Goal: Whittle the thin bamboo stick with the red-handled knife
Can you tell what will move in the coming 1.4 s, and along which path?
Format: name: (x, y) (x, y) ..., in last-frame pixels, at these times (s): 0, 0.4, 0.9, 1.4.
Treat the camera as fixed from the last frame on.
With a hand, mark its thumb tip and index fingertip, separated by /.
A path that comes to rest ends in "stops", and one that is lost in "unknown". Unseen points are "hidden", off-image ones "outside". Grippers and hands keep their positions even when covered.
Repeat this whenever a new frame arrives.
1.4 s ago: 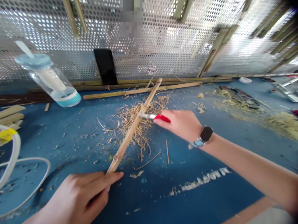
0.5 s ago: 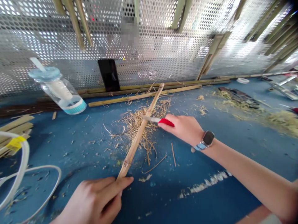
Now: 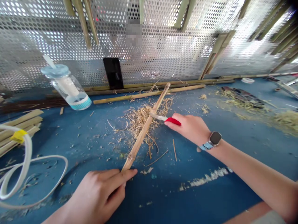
red-handled knife: (167, 119) (160, 127) (169, 115) (160, 129)
right hand: (165, 124)/(175, 126) (162, 126)/(172, 126) (164, 123)/(174, 124) (159, 131)/(171, 135)

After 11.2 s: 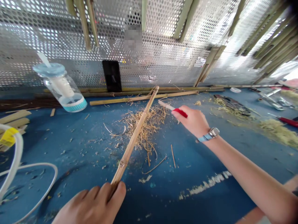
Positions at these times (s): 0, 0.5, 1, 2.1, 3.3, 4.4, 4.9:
red-handled knife: (174, 110) (160, 126) (151, 146) (158, 129) (154, 144) (165, 122) (174, 114)
right hand: (171, 111)/(178, 115) (156, 132)/(167, 134) (149, 147)/(162, 146) (155, 134)/(166, 135) (154, 141)/(167, 141) (162, 125)/(175, 129) (170, 117)/(179, 120)

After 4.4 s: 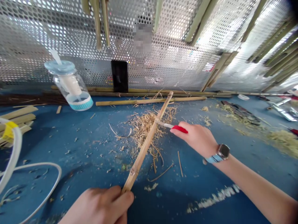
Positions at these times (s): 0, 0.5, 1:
red-handled knife: (173, 127) (183, 120) (158, 114)
right hand: (170, 130)/(183, 135) (179, 122)/(188, 126) (156, 121)/(160, 120)

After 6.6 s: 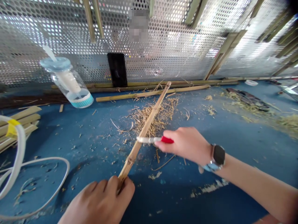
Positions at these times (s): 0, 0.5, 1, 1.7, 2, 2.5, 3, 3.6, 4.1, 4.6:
red-handled knife: (161, 140) (169, 115) (162, 127) (156, 149) (157, 149) (158, 141) (168, 126) (161, 140) (161, 133) (164, 128)
right hand: (158, 136)/(173, 140) (162, 123)/(176, 129) (155, 130)/(170, 132) (153, 146)/(170, 147) (154, 142)/(171, 146) (151, 149)/(169, 149) (161, 131)/(176, 135) (157, 139)/(174, 143) (155, 137)/(171, 139) (158, 132)/(174, 133)

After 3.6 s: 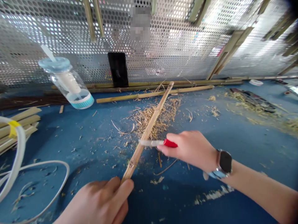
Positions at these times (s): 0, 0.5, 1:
red-handled knife: (163, 142) (163, 135) (167, 130)
left hand: (121, 191)/(127, 197) (123, 188)/(128, 194) (123, 188)/(130, 186)
right hand: (159, 142)/(176, 146) (157, 140)/(174, 141) (160, 134)/(176, 135)

